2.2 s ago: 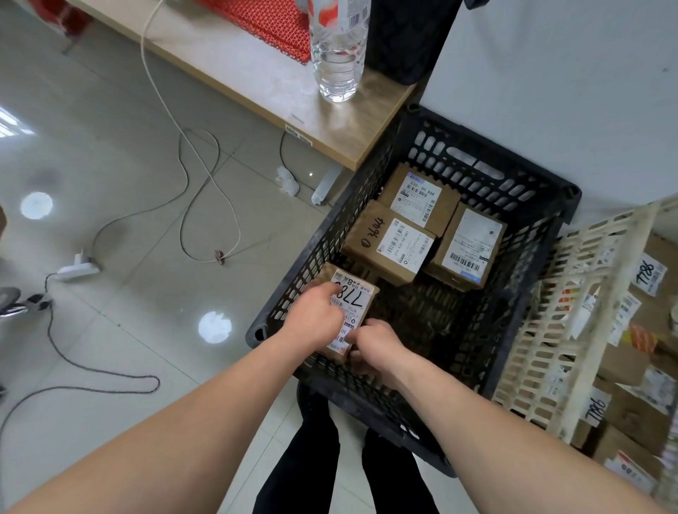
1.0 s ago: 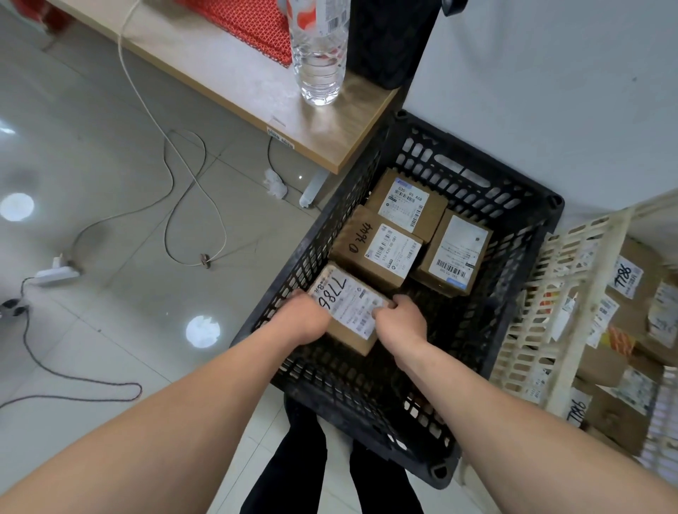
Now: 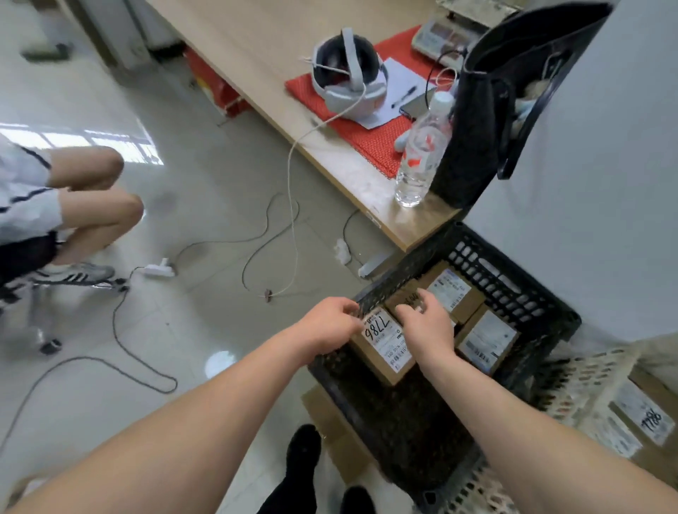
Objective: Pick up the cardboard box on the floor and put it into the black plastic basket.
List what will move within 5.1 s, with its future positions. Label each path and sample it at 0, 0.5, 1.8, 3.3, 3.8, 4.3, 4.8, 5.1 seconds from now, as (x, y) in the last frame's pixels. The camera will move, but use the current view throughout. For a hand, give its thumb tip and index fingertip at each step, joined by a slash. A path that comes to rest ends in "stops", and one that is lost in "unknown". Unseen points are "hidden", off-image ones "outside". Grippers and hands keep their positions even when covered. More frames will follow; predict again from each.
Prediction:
small cardboard box with black characters on its label: hidden (35, 503) (35, 503) (35, 503) (35, 503) (34, 504) outside outside
left hand: (361, 327)/(356, 307) (185, 392)/(168, 346) unknown
right hand: (402, 303)/(419, 285) (246, 330)/(268, 272) unknown

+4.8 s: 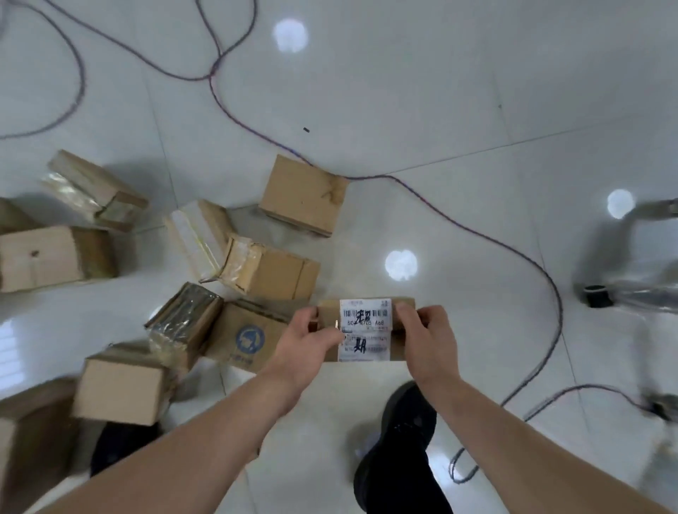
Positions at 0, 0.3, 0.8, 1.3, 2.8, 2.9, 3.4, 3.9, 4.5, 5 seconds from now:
small cardboard box with black characters on its label: (364, 330) (284, 346) hidden hidden hidden hidden hidden hidden hidden hidden
left hand: (344, 331)/(334, 315) (207, 356)/(217, 302) unknown
right hand: (401, 305)/(409, 318) (391, 297)/(382, 331) unknown

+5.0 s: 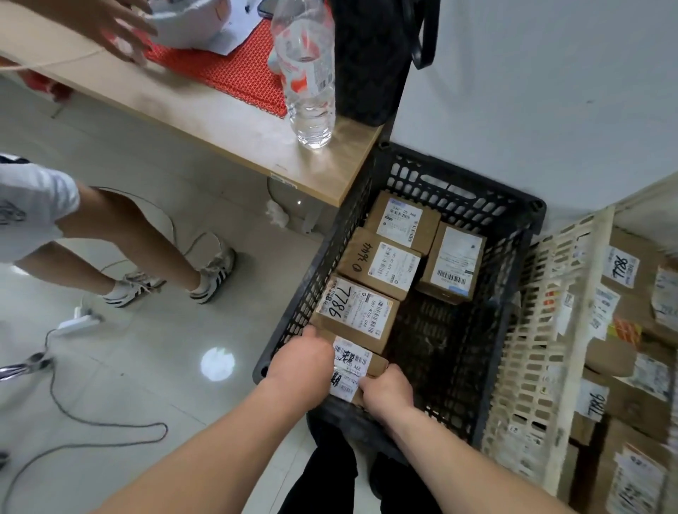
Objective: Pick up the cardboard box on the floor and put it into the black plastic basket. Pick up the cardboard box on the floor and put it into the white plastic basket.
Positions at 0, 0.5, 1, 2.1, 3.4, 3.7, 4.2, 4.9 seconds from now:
left hand: (309, 364)/(316, 350) (330, 367)/(329, 369) (332, 374)/(335, 367) (332, 348)/(338, 342) unknown
right hand: (358, 377)/(374, 374) (367, 385)/(366, 379) (363, 392)/(357, 374) (376, 380)/(374, 357) unknown

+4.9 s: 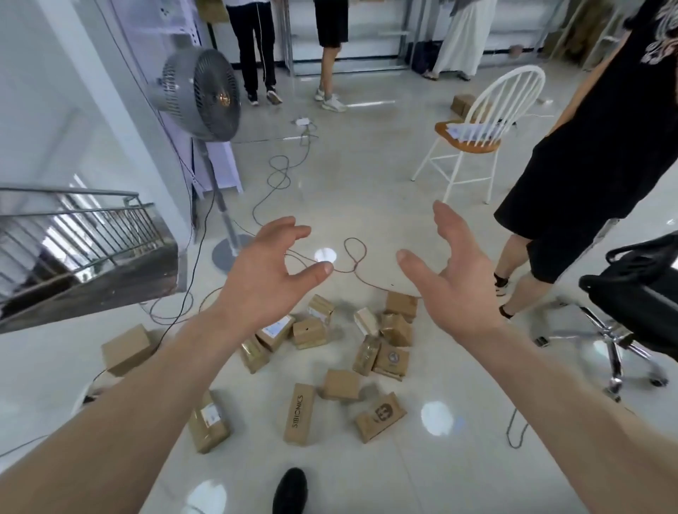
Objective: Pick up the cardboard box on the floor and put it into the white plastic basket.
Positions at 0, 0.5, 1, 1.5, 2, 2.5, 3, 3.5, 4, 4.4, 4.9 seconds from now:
SIBIONICS cardboard box marked A34: (300, 413) (300, 413) (300, 413) (300, 413) (300, 413) (300, 413) (301, 414) (320, 403) (334, 395) (350, 371) (413, 358)
left hand: (326, 265)/(309, 228) (316, 251)/(304, 219) (317, 217)/(315, 196) (351, 233)/(345, 218) (355, 275)/(348, 269) (321, 342)/(314, 339) (310, 388)/(304, 386) (318, 358)/(312, 367) (333, 363)/(329, 370) (349, 332)/(344, 340) (417, 295)/(410, 316)
right hand: (401, 249)/(437, 199) (382, 240)/(415, 197) (375, 221)/(405, 197) (401, 232)/(422, 216) (391, 274)/(406, 263) (337, 361)/(352, 363) (314, 405)/(327, 413) (351, 401)/(351, 409) (358, 389)/(354, 389) (380, 363)/(374, 370) (459, 358)/(443, 371)

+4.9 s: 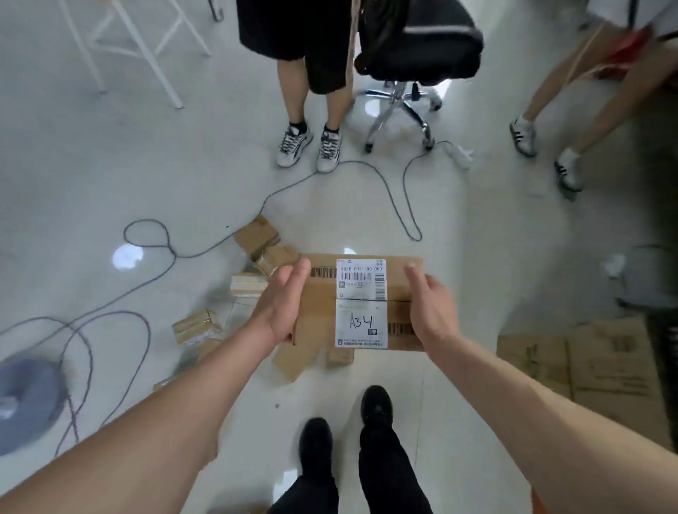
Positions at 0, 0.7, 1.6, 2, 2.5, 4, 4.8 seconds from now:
SIBIONICS cardboard box marked A34: (358, 302) outside outside outside outside outside outside
left hand: (308, 253)/(315, 274) outside outside outside outside outside outside
right hand: (409, 263)/(399, 284) outside outside outside outside outside outside

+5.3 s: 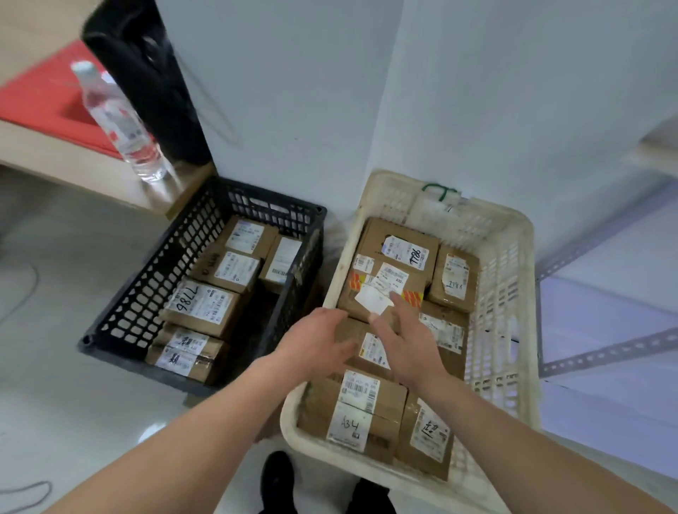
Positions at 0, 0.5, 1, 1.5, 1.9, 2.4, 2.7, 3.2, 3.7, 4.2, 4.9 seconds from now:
left hand: (358, 338)/(346, 306) (208, 342)/(178, 318) outside unknown
right hand: (372, 312)/(390, 287) (232, 326)/(246, 266) outside unknown

